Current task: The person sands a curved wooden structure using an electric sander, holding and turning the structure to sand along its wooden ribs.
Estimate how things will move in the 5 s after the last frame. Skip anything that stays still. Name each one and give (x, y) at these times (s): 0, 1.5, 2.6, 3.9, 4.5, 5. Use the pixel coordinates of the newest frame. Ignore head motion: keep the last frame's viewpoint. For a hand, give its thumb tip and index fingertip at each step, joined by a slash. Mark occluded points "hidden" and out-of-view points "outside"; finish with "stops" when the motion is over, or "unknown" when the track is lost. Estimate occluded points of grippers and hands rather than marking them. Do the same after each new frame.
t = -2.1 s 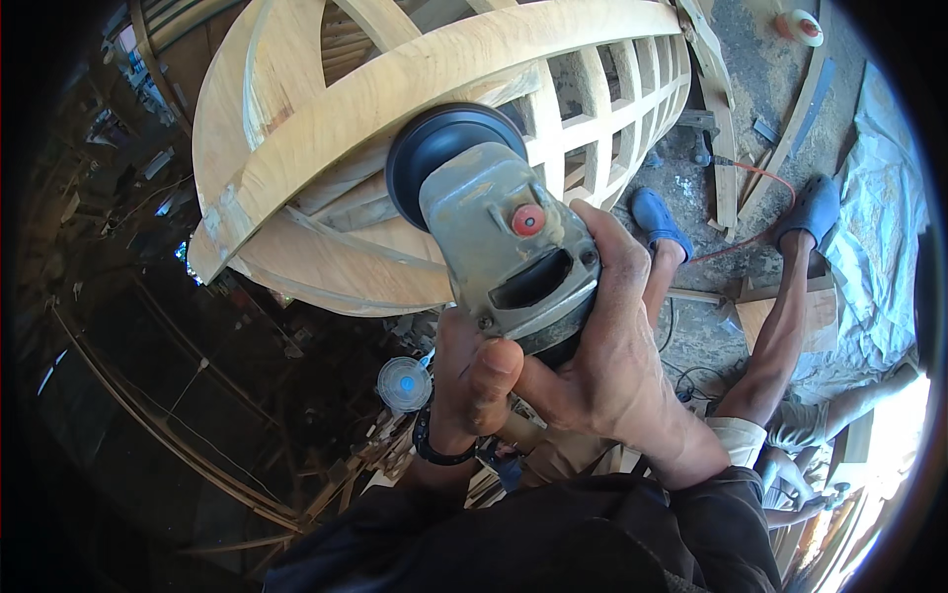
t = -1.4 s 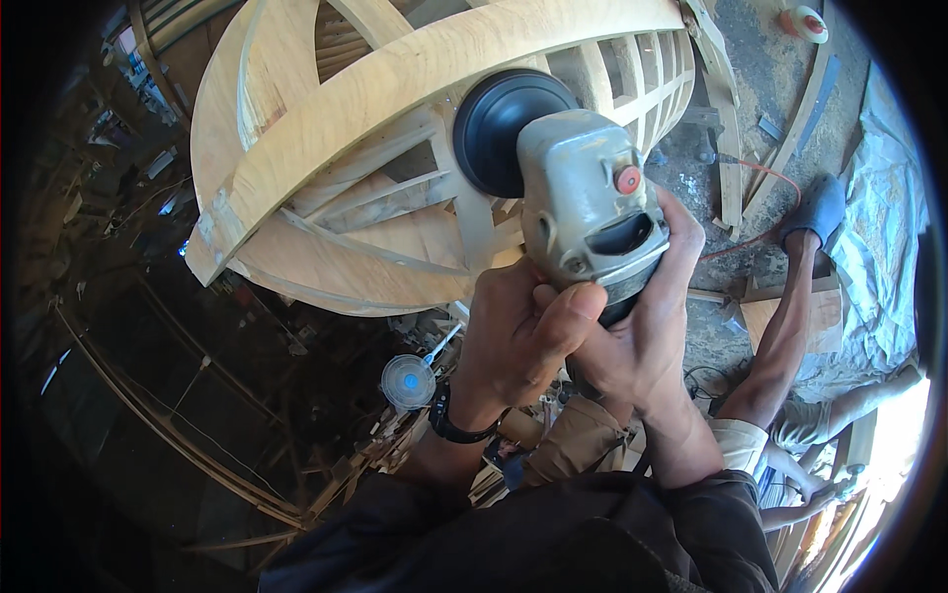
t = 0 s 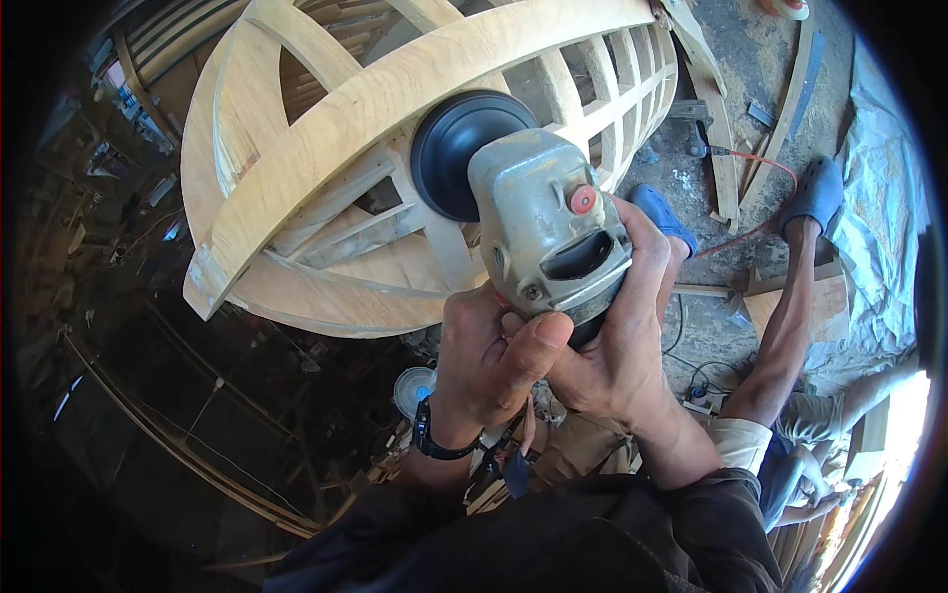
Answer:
electric disc sander with power cord: (545, 234) (631, 225) (564, 229) (533, 247) (587, 218) (566, 217)
left hand: (559, 316)/(568, 273) (634, 305)/(592, 283) (589, 303)/(577, 282) (549, 339)/(560, 280) (601, 294)/(580, 270) (584, 302)/(578, 272)
right hand: (517, 328)/(621, 193) (578, 293)/(671, 206) (544, 316)/(641, 185) (517, 346)/(617, 199) (551, 306)/(653, 181) (537, 319)/(633, 176)

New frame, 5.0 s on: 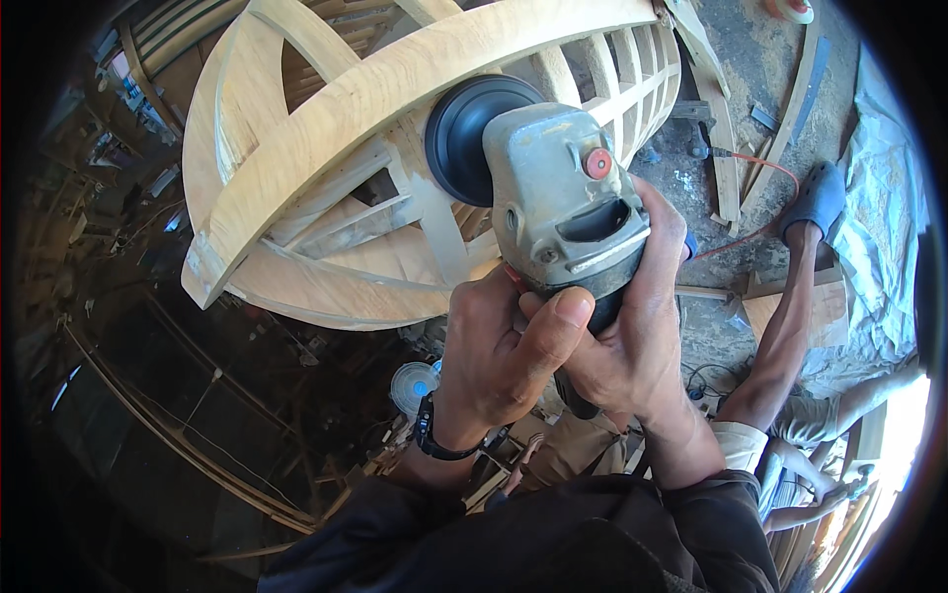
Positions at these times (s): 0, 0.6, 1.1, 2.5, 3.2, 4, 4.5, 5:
electric disc sander with power cord: (563, 211) (566, 213) (645, 223) (673, 199) (873, 242) (783, 166) (766, 151) (692, 175)
left hand: (579, 295)/(574, 266) (585, 291)/(580, 264) (645, 306)/(615, 264) (738, 297)/(697, 190) (658, 305)/(647, 287) (581, 315)/(581, 313) (596, 286)/(591, 295) (674, 282)/(645, 218)
right hand: (532, 312)/(630, 171) (537, 308)/(634, 172) (605, 291)/(698, 197) (681, 294)/(700, 149) unknown

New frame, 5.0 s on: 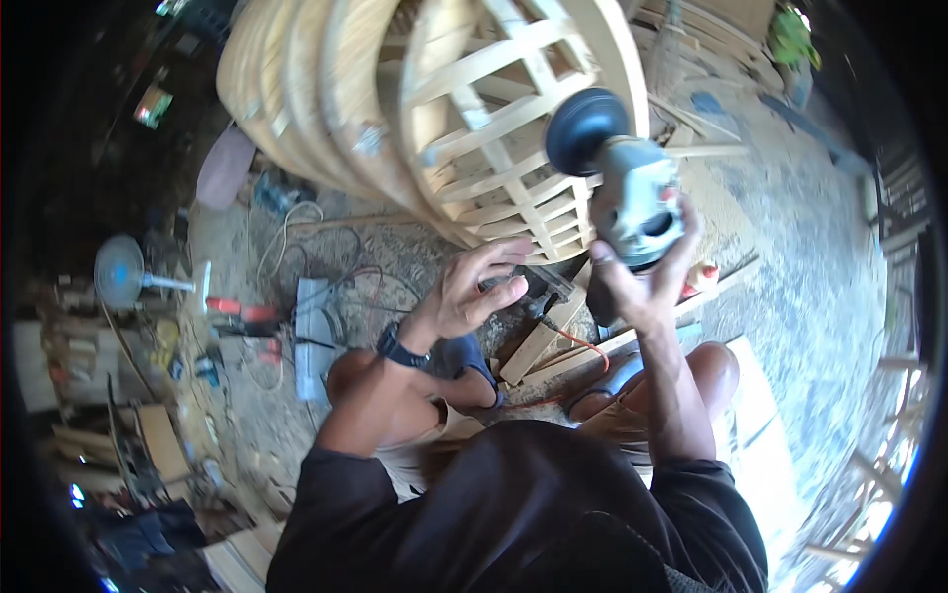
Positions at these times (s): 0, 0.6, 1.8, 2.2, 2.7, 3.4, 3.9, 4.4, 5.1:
electric disc sander with power cord: (634, 205) (604, 171) (602, 151) (613, 143) (616, 138) (612, 144) (617, 141) (620, 131) (604, 147)
left hand: (525, 291)/(531, 246) (646, 223)/(622, 205) (641, 200)/(614, 185) (653, 192)/(623, 178) (657, 187)/(629, 177) (658, 196)/(628, 186) (651, 188)/(627, 185) (652, 175)/(630, 179) (642, 198)/(613, 171)
right hand: (596, 251)/(675, 194) (591, 220)/(648, 161) (608, 203)/(641, 143) (618, 191)/(648, 140) (621, 187)/(651, 134) (620, 199)/(649, 138) (621, 199)/(649, 137) (622, 183)/(652, 127) (614, 208)/(639, 140)

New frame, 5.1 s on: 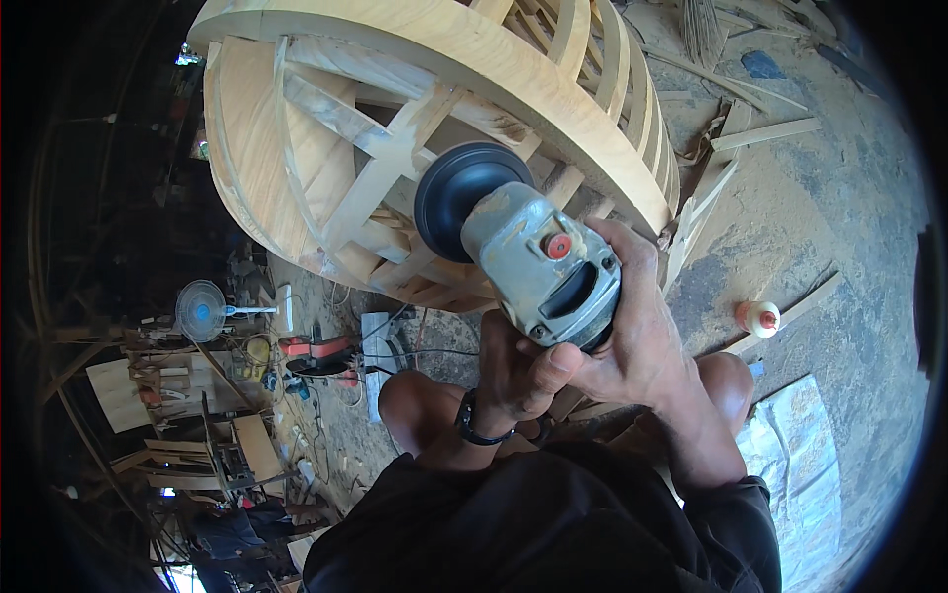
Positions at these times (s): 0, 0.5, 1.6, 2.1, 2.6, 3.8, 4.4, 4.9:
electric disc sander with power cord: (533, 259) (543, 252) (538, 276) (464, 245) (476, 252) (505, 253) (480, 240) (485, 235)
left hand: (571, 350)/(570, 269) (574, 345)/(567, 252) (531, 405)/(579, 324) (449, 373)/(487, 322) (444, 365)/(475, 320) (437, 380)/(468, 334) (445, 389)/(467, 331) (439, 378)/(478, 340)
right hand: (534, 363)/(598, 220) (539, 352)/(612, 214) (524, 365)/(604, 255) (428, 332)/(528, 228) (438, 330)/(543, 246) (455, 324)/(567, 244) (448, 322)/(551, 233) (449, 320)/(556, 230)

